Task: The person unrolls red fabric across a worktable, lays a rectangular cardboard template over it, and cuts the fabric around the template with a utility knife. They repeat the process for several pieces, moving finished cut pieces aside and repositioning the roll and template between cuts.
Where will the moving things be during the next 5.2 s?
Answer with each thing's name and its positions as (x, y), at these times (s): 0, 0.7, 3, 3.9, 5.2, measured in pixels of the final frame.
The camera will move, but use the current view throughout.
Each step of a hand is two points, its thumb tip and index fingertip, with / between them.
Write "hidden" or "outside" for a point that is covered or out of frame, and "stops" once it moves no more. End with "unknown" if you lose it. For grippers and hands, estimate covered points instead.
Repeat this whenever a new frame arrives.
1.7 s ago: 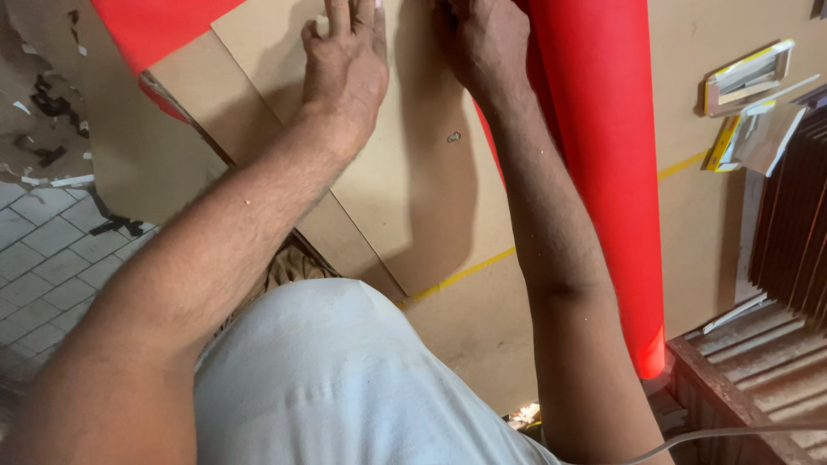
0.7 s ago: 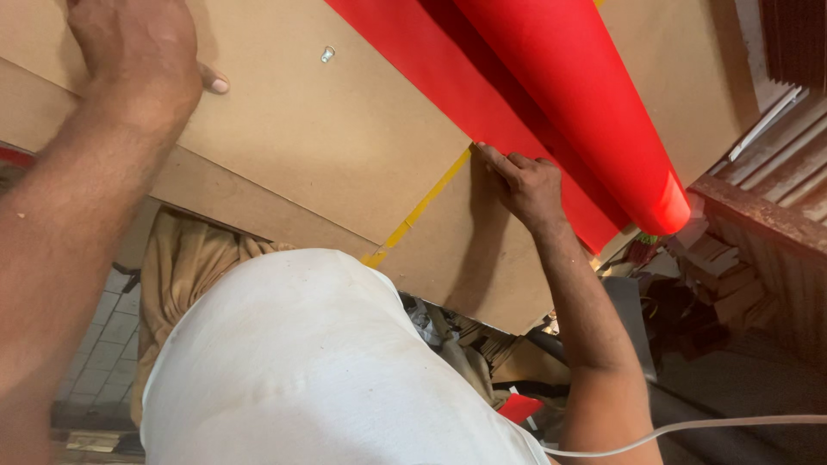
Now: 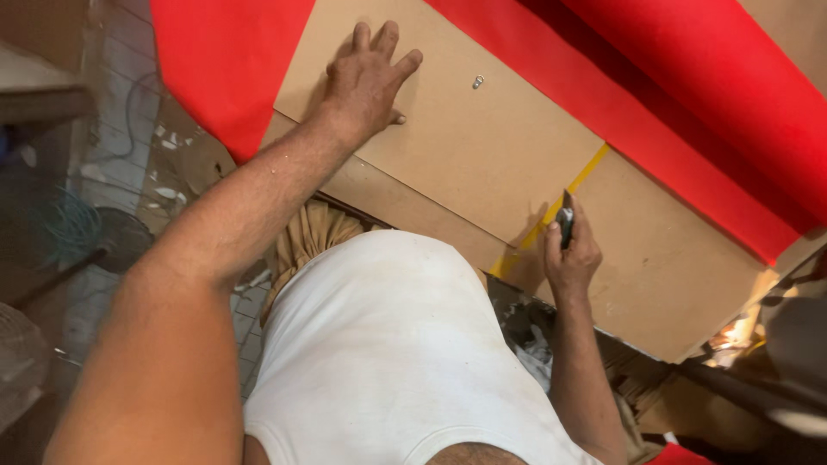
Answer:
rectangular cardboard template: (439, 129) (459, 149) hidden (429, 100) (462, 71)
teal utility knife: (566, 220) (324, 45) (255, 164) (571, 264) (571, 264)
left hand: (392, 117)/(417, 49) (369, 74)/(416, 63) unknown
right hand: (557, 222)/(575, 197) (289, 76)/(315, 66) (247, 167)/(275, 149) (488, 228)/(522, 235) (385, 451)/(410, 444)

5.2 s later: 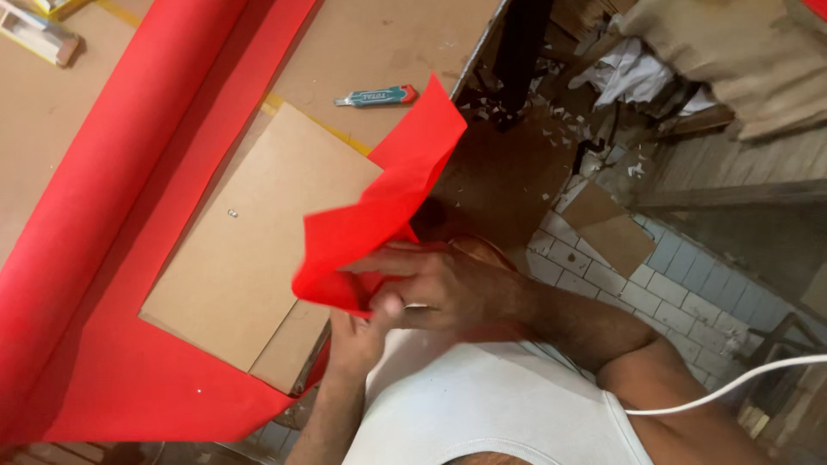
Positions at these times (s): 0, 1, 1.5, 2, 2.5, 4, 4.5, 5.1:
rectangular red fabric piece: (381, 200) (720, 1) outside outside outside outside outside outside
left hand: (380, 299)/(366, 250) outside outside outside outside outside outside outside
right hand: (394, 319)/(383, 295) (760, 110)/(720, 98) outside outside outside outside outside outside

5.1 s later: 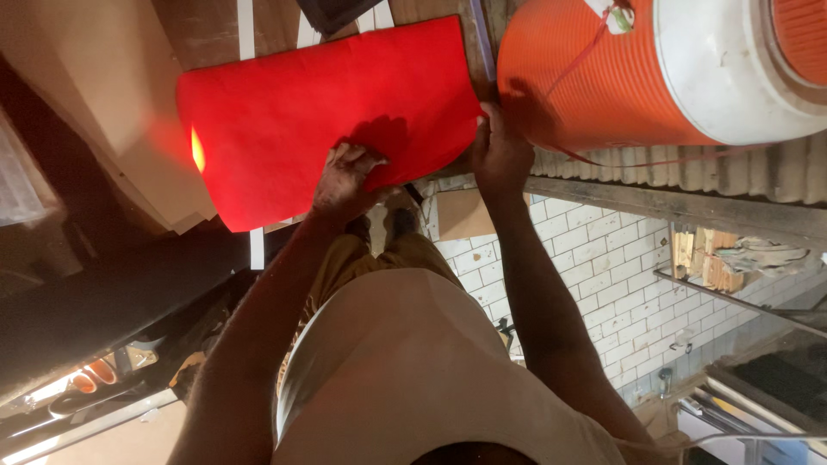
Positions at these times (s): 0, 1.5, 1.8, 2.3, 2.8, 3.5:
left hand: (398, 191)/(388, 156) (388, 166)/(387, 152) (394, 187)/(391, 154) (396, 185)/(393, 150) (401, 193)/(396, 144) (387, 171)/(396, 139)
right hand: (483, 120)/(485, 104) (488, 124)/(496, 110) (484, 131)/(495, 113) (483, 124)/(497, 104) (490, 118)/(503, 101) (486, 115)/(502, 95)

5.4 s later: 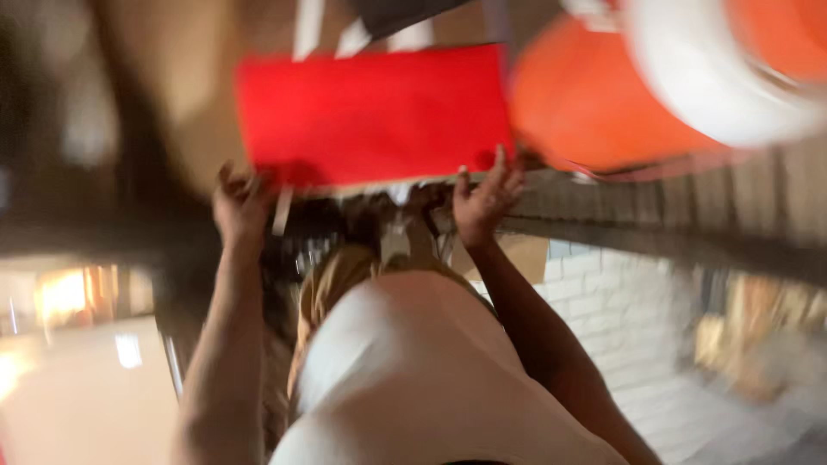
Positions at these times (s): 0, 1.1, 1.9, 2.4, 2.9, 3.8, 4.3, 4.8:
teal utility knife: hidden outside outside (7, 428) hidden hidden hidden outside
left hand: (262, 172)/(230, 148) outside outside outside outside outside outside outside
right hand: (459, 160)/(505, 139) outside outside (21, 456)/(15, 438) outside (70, 445)/(90, 434) (59, 450)/(48, 443) outside

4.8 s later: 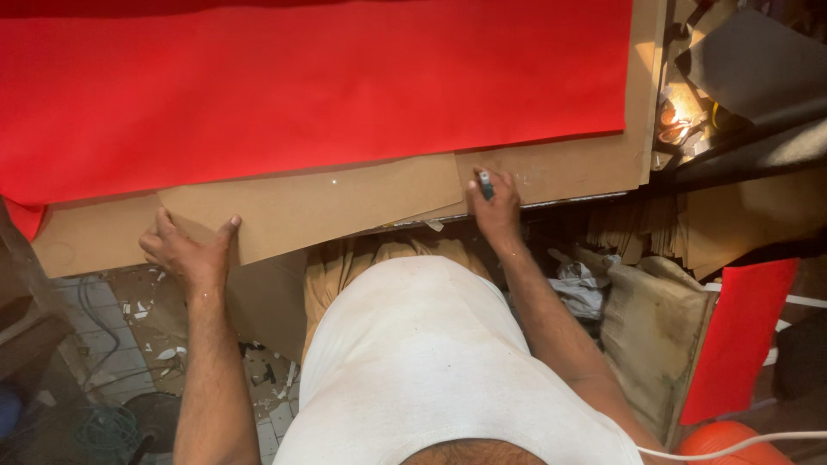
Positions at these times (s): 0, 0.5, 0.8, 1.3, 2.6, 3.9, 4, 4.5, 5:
rectangular cardboard template: (317, 207) (298, 261) (286, 229) (428, 74) (413, 89) (415, 90) (414, 88) (414, 87) (432, 82)
teal utility knife: (485, 183) (462, 223) (475, 208) (635, 117) (617, 137) (621, 135) (620, 134) (623, 133) (617, 135)
left hand: (234, 223)/(160, 211) (134, 339)/(162, 318) (130, 306)/(149, 284) (341, 94)/(315, 87) (374, 167)/(355, 133) (369, 164)/(349, 139) (368, 165)/(349, 140) (371, 162)/(350, 136) (374, 162)/(350, 129)
right hand: (474, 182)/(479, 168) (444, 241)/(454, 231) (456, 220)/(463, 209) (609, 119)/(620, 101) (620, 133)/(624, 124) (616, 129)/(624, 121) (615, 129)/(624, 123) (620, 125)/(626, 121) (610, 129)/(619, 127)

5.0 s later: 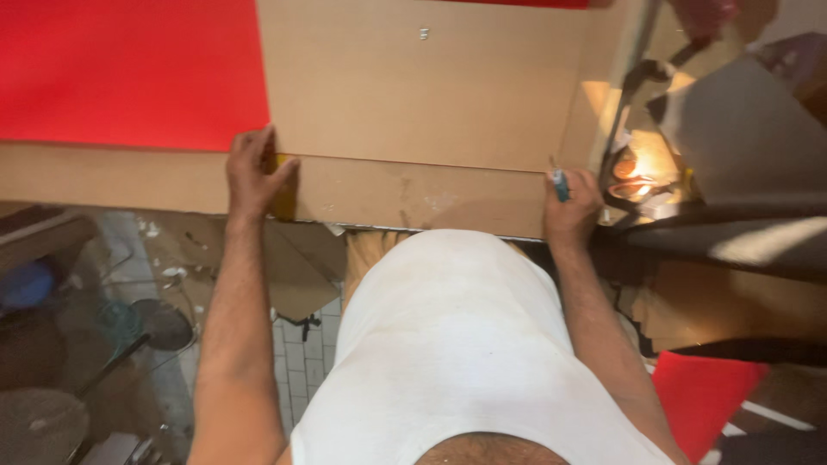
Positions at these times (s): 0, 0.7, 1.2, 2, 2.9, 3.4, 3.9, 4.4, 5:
rectangular cardboard template: (420, 80) (425, 81) (422, 82) (394, 90) (405, 77) stops
teal utility knife: (560, 183) (556, 181) (556, 182) outside outside outside outside outside outside
left hand: (296, 161)/(272, 126) (286, 156)/(269, 124) (286, 158)/(269, 126) (360, 89)/(291, 28) (341, 89)/(322, 57) (339, 92)/(316, 53) (339, 90)/(295, 28) (363, 99)/(308, 56) (357, 99)/(299, 53)
right hand: (550, 177)/(560, 176) (547, 174)/(556, 175) (546, 173)/(555, 173) outside outside outside outside outside (650, 5)/outside

